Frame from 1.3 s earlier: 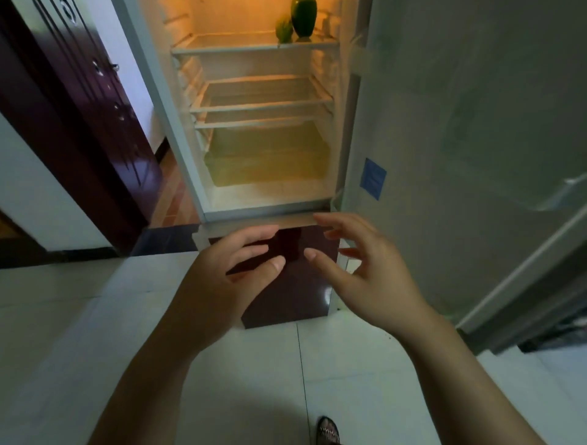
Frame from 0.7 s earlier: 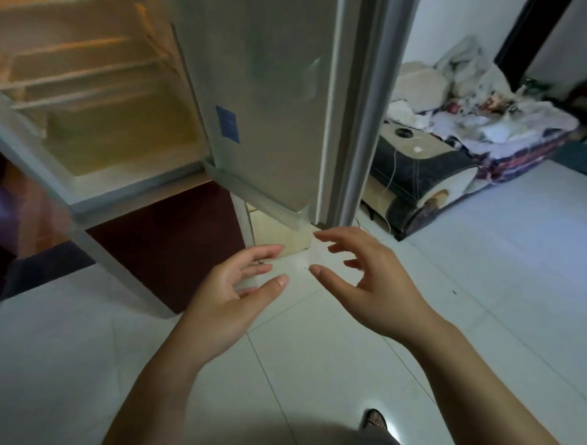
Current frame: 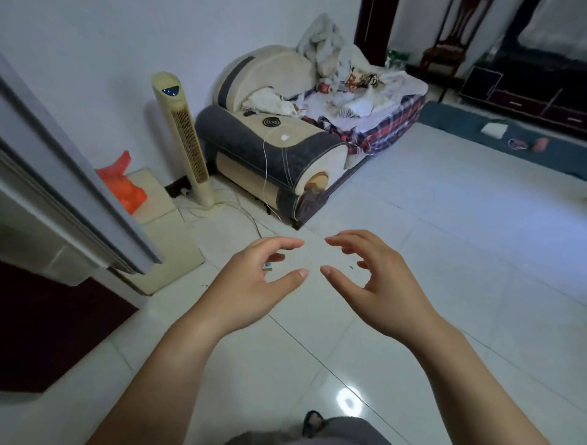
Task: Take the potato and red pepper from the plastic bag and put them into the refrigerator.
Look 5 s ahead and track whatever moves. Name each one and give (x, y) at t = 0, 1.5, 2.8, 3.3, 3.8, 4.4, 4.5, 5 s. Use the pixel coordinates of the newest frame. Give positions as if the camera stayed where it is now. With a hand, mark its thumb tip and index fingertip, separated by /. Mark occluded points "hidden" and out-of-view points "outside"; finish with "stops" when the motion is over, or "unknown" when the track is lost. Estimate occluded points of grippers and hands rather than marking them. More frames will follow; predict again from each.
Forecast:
yellow potato: hidden hidden (83, 189) (83, 189) (83, 189) (86, 192) (87, 194) (90, 201)
red plastic bag: (121, 186) (121, 186) (121, 186) (102, 190) (104, 189) (94, 184) stops
left hand: (306, 268)/(306, 239) (193, 116)/(184, 114) (83, 165)/(82, 167) (105, 182)/(101, 183) (107, 184)/(105, 188) (95, 190)/(90, 193) (96, 191)/(92, 195) (96, 198)/(84, 204)
right hand: (322, 266)/(322, 239) (198, 107)/(190, 107) (101, 153)/(99, 156) (97, 166)/(94, 170) (110, 173)/(107, 178) (91, 167)/(86, 169) (91, 166)/(86, 168) (96, 167)/(92, 170)

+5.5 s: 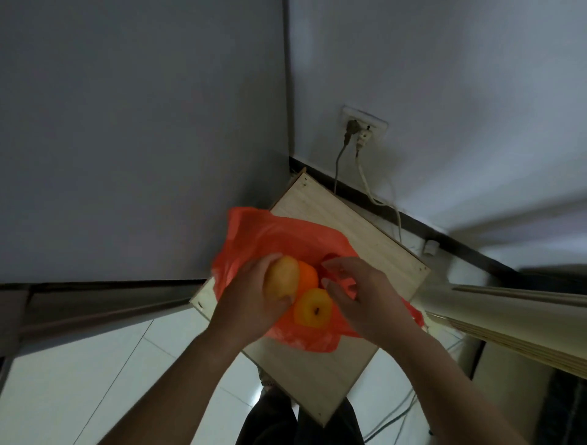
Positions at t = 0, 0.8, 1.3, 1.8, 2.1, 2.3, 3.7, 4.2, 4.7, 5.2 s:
yellow potato: (282, 278) (291, 270) (293, 260) (297, 272) (290, 283) (279, 302) hidden hidden hidden hidden
red bell pepper: (328, 269) (333, 269) (330, 264) (330, 262) (329, 270) (349, 305) hidden hidden hidden hidden
left hand: (297, 295)/(283, 250) (308, 283)/(286, 245) (306, 275)/(291, 233) (309, 289)/(300, 245) (305, 302)/(295, 249) (299, 332)/(286, 262) unknown
right hand: (323, 278)/(318, 262) (337, 272)/(333, 260) (324, 273)/(324, 250) (322, 269)/(327, 240) (317, 283)/(330, 237) (322, 326)/(358, 259) unknown

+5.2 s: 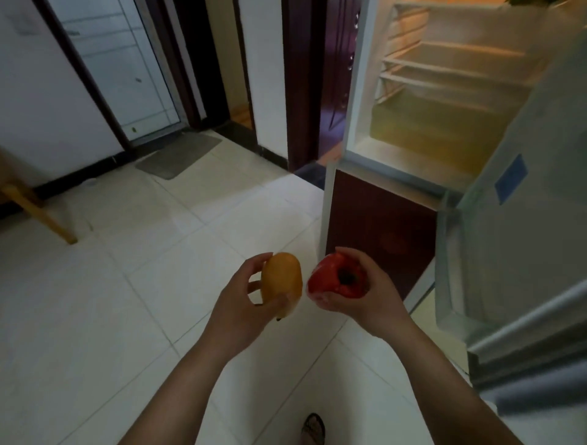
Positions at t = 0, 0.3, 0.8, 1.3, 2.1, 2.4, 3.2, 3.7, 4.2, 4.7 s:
yellow potato: (282, 283) (310, 187) (362, 108) (393, 58) outside outside outside outside outside outside
red bell pepper: (338, 280) (356, 193) (392, 121) (424, 74) outside outside outside stops
left hand: (293, 294)/(274, 252) (317, 199)/(307, 162) (365, 121)/(365, 90) (394, 70)/(401, 43) outside outside outside outside outside outside
right hand: (316, 300)/(334, 249) (341, 206)/(363, 170) (382, 126)/(414, 100) (413, 79)/(439, 61) outside outside outside outside outside outside

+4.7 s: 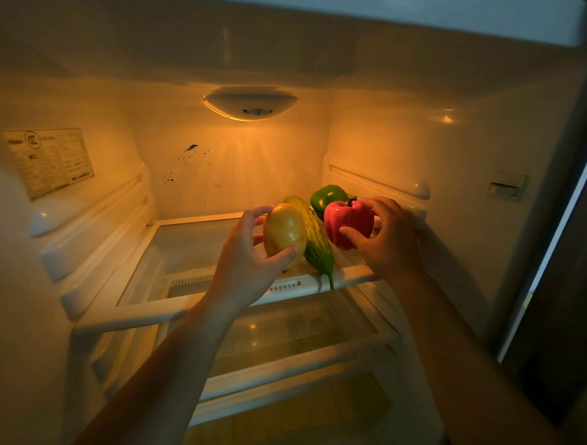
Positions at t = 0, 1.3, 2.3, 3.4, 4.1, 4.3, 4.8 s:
yellow potato: (284, 233) (266, 209) (270, 217) (276, 223) stops
left hand: (299, 246)/(274, 205) (281, 222)/(259, 188) (286, 226)/(261, 204) (289, 231)/(268, 210) (282, 241)/(255, 214) (284, 313)/(261, 266) unknown
right hand: (341, 228)/(358, 198) (339, 222)/(348, 196) (336, 218)/(343, 196) (334, 221)/(344, 195) (333, 241)/(346, 211) (346, 301)/(355, 267) outside

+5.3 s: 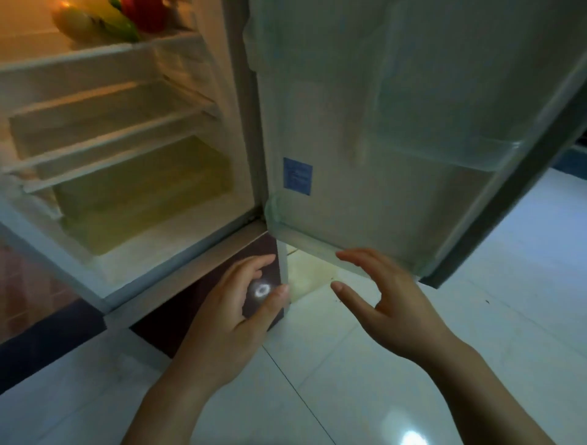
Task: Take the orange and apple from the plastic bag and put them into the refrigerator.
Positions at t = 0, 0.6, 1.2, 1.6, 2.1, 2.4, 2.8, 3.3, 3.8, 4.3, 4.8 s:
left hand: (285, 290)/(283, 252) outside outside outside/(578, 194) (484, 178)/(462, 180) (473, 142)/(452, 141) (415, 151)/(397, 154) (327, 150)/(318, 151) (307, 181)/(298, 183) (296, 190)/(289, 191) (309, 199)/(305, 199)
right hand: (332, 283)/(329, 248) outside outside outside (503, 167)/(485, 167) (478, 142)/(463, 143) (424, 140)/(411, 142) (340, 140)/(332, 141) (306, 172)/(300, 175) (294, 184)/(288, 186) (307, 190)/(301, 192)

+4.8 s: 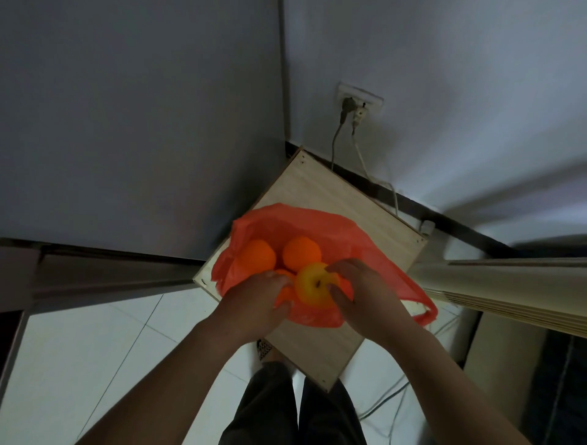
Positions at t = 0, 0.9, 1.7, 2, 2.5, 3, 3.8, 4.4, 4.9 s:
orange: (302, 253) (302, 253) (307, 252) (313, 260) outside hidden hidden hidden hidden
yellow apple: (316, 284) (314, 285) (371, 258) (387, 270) outside hidden hidden hidden hidden
left hand: (297, 297)/(302, 281) (290, 296)/(295, 278) (321, 262)/(300, 228) (328, 279)/(309, 237) outside/(271, 440) unknown
right hand: (325, 280)/(321, 261) (307, 307)/(312, 252) (355, 291)/(373, 229) (372, 299)/(398, 227) outside/(532, 404) unknown

